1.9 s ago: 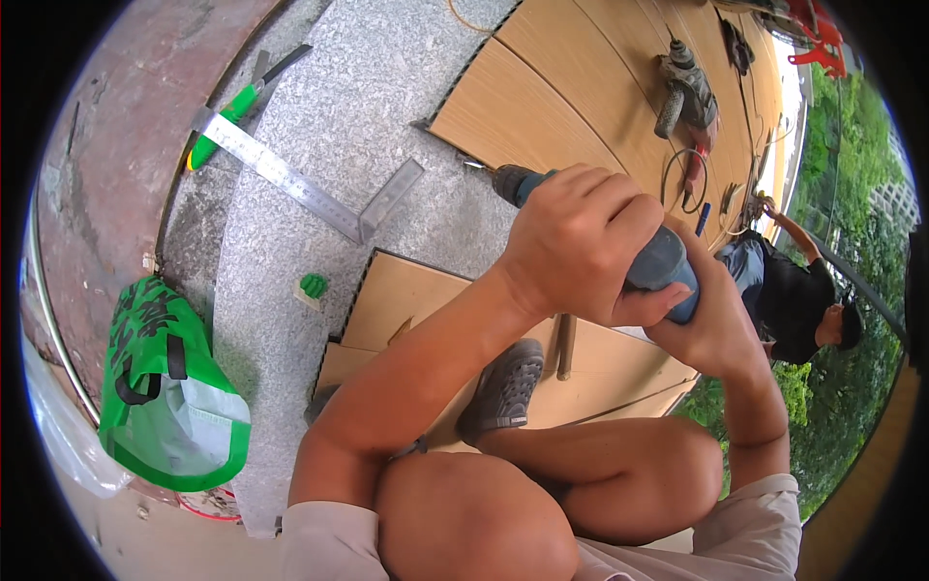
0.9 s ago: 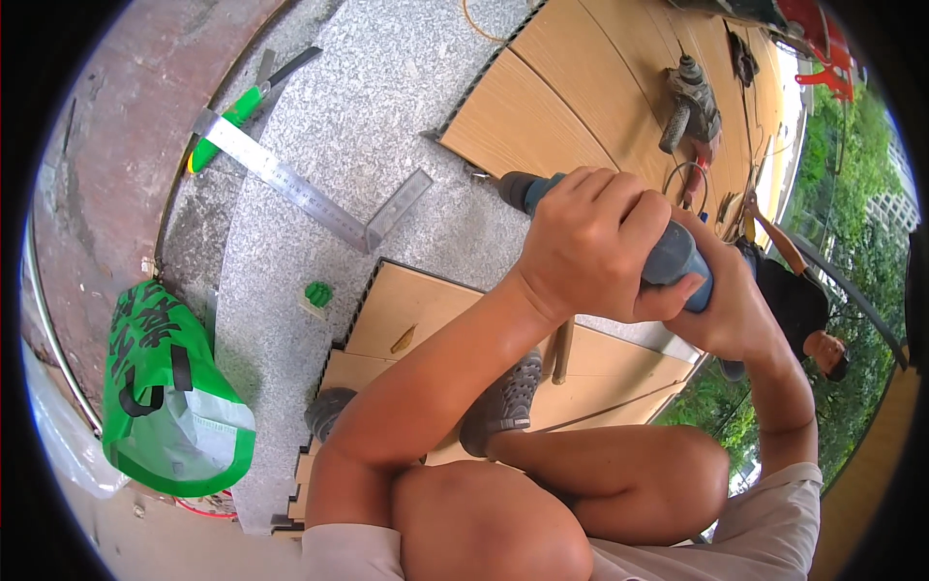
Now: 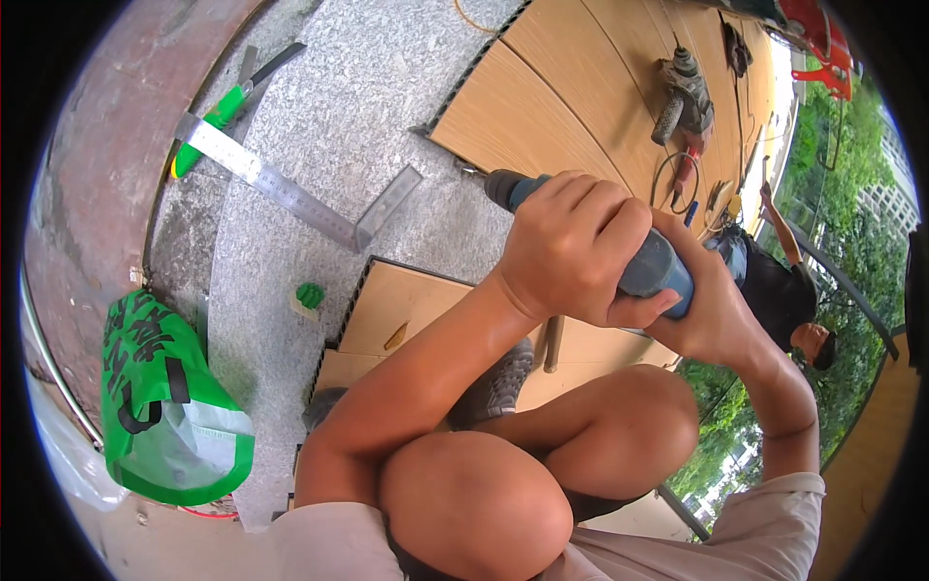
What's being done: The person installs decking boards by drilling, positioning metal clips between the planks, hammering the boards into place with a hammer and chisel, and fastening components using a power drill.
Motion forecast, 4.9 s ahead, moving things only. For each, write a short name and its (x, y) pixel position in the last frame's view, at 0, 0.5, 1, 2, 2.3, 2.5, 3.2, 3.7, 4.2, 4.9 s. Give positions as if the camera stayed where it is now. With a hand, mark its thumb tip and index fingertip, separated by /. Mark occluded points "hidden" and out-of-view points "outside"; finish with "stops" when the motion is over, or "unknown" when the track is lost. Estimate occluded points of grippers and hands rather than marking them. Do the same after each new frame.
blue power drill: (602, 240) (591, 214) (603, 253) (646, 295) (644, 264) (640, 252) (644, 259) stops
claw hammer with wooden handle: (553, 340) (553, 340) (553, 340) (553, 340) (553, 340) (553, 340) (577, 320) (539, 292) (519, 266) (507, 262)
left hand: (675, 291)/(633, 213) (663, 292)/(623, 202) (629, 274)/(601, 190) (333, 343)/(330, 329) (317, 330)/(315, 309) (313, 331)/(312, 307) (275, 157)/(272, 145) (320, 219)/(314, 201) (310, 219)/(307, 205) (309, 223)/(307, 208)
right hand: (647, 303)/(635, 210) (630, 299)/(621, 205) (624, 282)/(605, 196) (651, 308)/(661, 288) (638, 285)/(652, 266) (633, 274)/(645, 255) (547, 305)/(558, 295) (484, 279)/(501, 266) (466, 256)/(482, 237) (455, 250)/(469, 231)

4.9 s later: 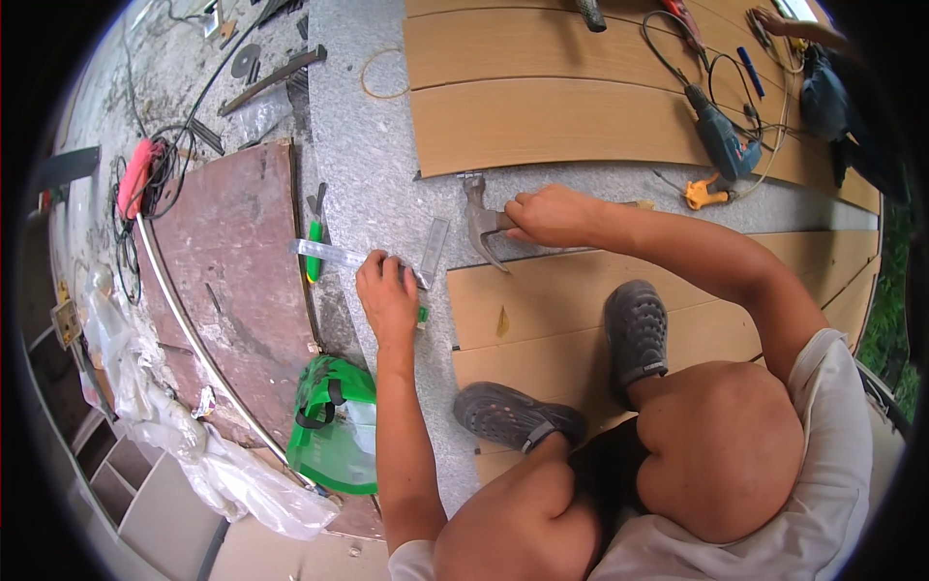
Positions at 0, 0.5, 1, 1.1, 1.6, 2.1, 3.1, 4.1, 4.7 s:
claw hammer with wooden handle: (514, 222) (532, 228) (660, 298) (675, 303) (696, 308) (679, 320) (687, 333) (720, 287) (795, 266)
steel chisel: (274, 78) (274, 78) (274, 78) (270, 84) (206, 113) (395, 202) (464, 148) (459, 136) (492, 140)
left hand: (405, 271)/(397, 262) (395, 252)/(389, 249) (305, 77)/(308, 58) (300, 77)/(302, 65) (208, 107)/(209, 100) (396, 132)/(395, 184) (481, 99)/(472, 137) (486, 96)/(478, 140) (513, 115)/(505, 144)
right hand: (512, 237)/(521, 217) (535, 245)/(546, 225) (657, 321)/(667, 307) (671, 328)/(679, 319) (686, 335)/(678, 318) (659, 327)/(652, 314) (664, 338)/(654, 319) (686, 285)/(683, 284) (748, 191)/(725, 219)

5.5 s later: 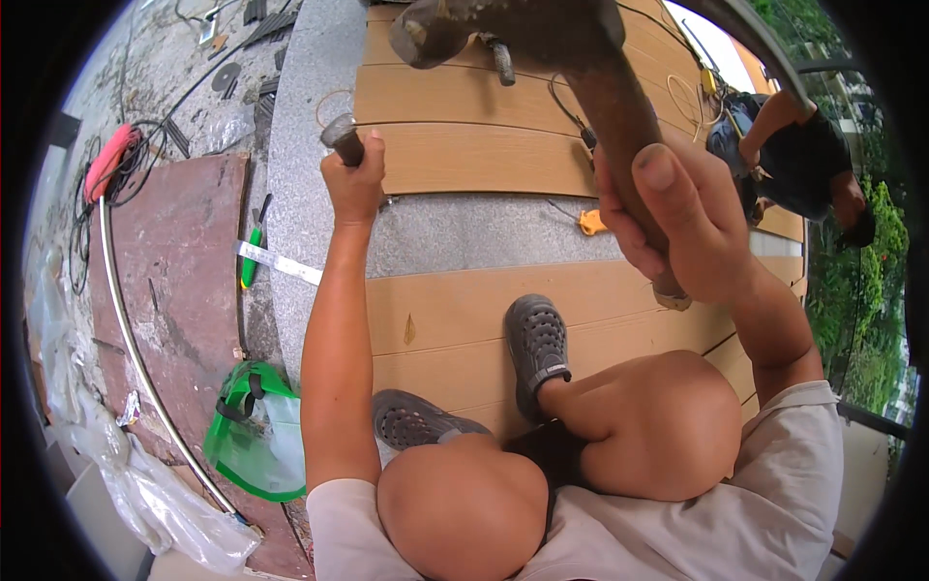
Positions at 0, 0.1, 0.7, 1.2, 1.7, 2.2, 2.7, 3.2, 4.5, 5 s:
claw hammer with wooden handle: (617, 123) (600, 152) (579, 199) (540, 133) (727, 24) (664, 76) (598, 196) (574, 183) (720, 68) (577, 264)
steel chisel: (356, 160) (347, 166) (362, 162) (380, 147) (396, 148) (385, 141) (359, 167) (374, 153) (403, 140) (336, 195)
left hand: (375, 133)/(375, 166) (363, 132)/(364, 172) (381, 130)/(380, 170) (407, 124)/(403, 152) (414, 125)/(405, 156) (405, 126)/(400, 151) (376, 134)/(375, 175) (390, 122)/(390, 160) (414, 124)/(407, 144) (340, 159)/(349, 197)
right hand: (659, 148)/(617, 194) (623, 185)/(610, 228) (596, 214)/(584, 249) (567, 158)/(552, 196) (770, 31)/(694, 74) (685, 86)/(659, 165) (617, 208)/(595, 247) (588, 196)/(590, 243) (744, 94)/(682, 149) (581, 270)/(578, 300)

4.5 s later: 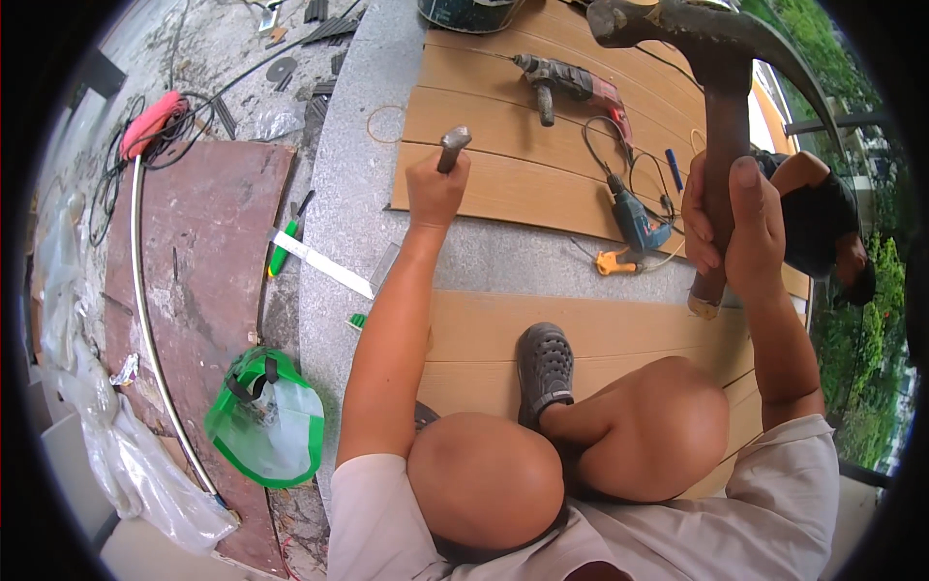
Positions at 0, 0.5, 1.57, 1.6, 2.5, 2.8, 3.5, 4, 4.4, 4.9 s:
claw hammer with wooden handle: (726, 131) (589, 294) (561, 228) (564, 215) (628, 187) (614, 187) (642, 140) (672, 145) (694, 229) (659, 295)
steel chisel: (446, 163) (380, 202) (416, 162) (421, 157) (467, 178) (463, 179) (460, 179) (460, 185) (461, 191) (473, 202)
left hand: (457, 150)/(449, 167) (389, 171)/(391, 207) (435, 139)/(436, 162) (440, 137)/(438, 158) (488, 144)/(476, 164) (480, 142)/(471, 161) (474, 146)/(466, 163) (477, 152)/(470, 171) (485, 162)/(476, 174) (501, 177)/(488, 186)
right hand: (742, 153)/(689, 196) (593, 299)/(587, 327) (568, 238)/(573, 278) (574, 225)/(577, 266) (648, 182)/(617, 219) (635, 185)/(606, 223) (657, 147)/(616, 190) (728, 187)/(690, 188) (710, 248)/(682, 277) (669, 303)/(652, 330)

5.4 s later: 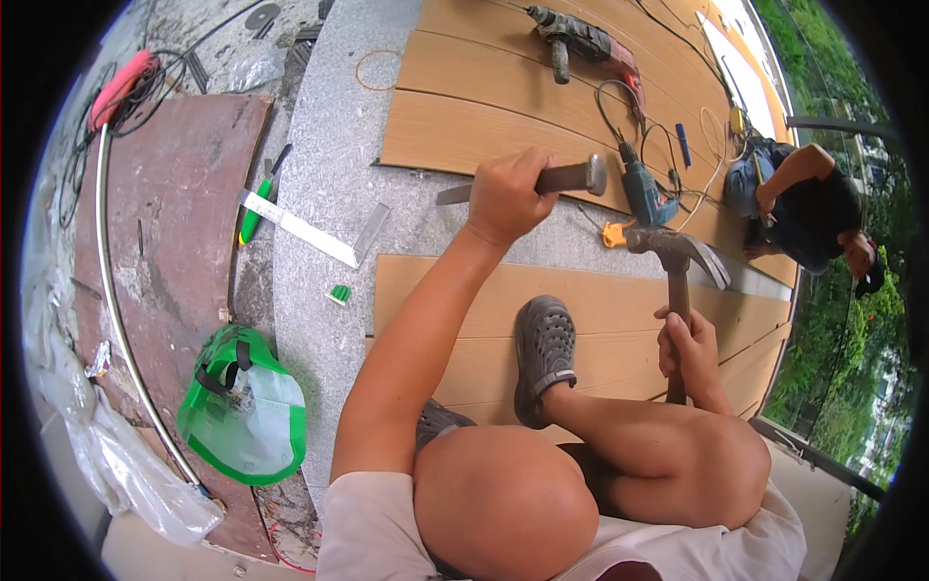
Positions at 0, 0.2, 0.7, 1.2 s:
claw hammer with wooden handle: (678, 293) (711, 304) (735, 379) (738, 372)
steel chisel: (520, 184) (598, 258) (675, 325) (727, 330)
left hand: (570, 171)/(562, 171) (634, 277)/(631, 269) (681, 359)/(681, 351) (470, 310)/(483, 295)
right hand: (685, 313)/(673, 324) (710, 313)/(693, 320) (720, 387)/(712, 383) (735, 358)/(730, 360)

